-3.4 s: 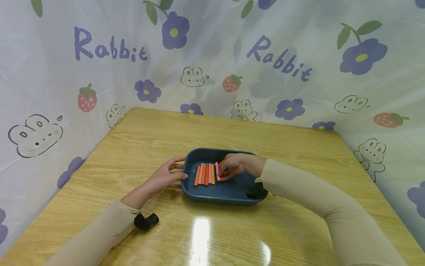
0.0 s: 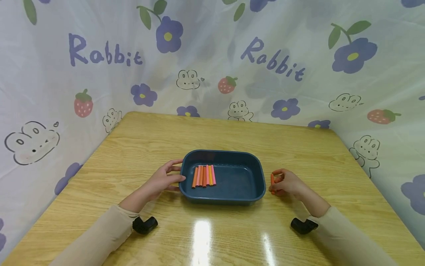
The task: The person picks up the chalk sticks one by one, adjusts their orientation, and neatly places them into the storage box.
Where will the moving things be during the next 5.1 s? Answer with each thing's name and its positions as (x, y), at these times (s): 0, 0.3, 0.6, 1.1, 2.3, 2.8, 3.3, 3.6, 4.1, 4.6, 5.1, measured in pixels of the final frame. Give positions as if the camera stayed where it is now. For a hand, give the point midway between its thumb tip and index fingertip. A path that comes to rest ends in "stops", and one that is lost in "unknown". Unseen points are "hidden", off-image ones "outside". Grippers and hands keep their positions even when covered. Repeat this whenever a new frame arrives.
orange chalk stick: (273, 184) (272, 183) (272, 181) (269, 172) (242, 157) (229, 156) (217, 161) (217, 168) (216, 175) stops
right hand: (265, 182) (265, 181) (266, 176) (264, 167) (236, 153) (224, 153) (211, 160) (209, 171) (209, 176) (211, 166) unknown

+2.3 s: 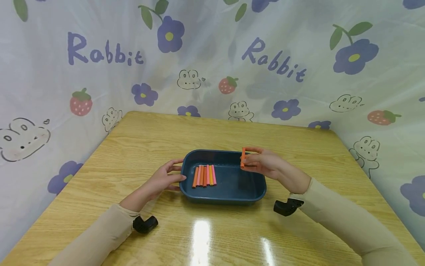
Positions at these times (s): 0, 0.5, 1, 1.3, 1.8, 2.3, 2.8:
orange chalk stick: (243, 158) (229, 156) (217, 162) (217, 169) (216, 175) stops
right hand: (237, 154) (224, 153) (212, 161) (210, 171) (210, 176) (211, 167) unknown

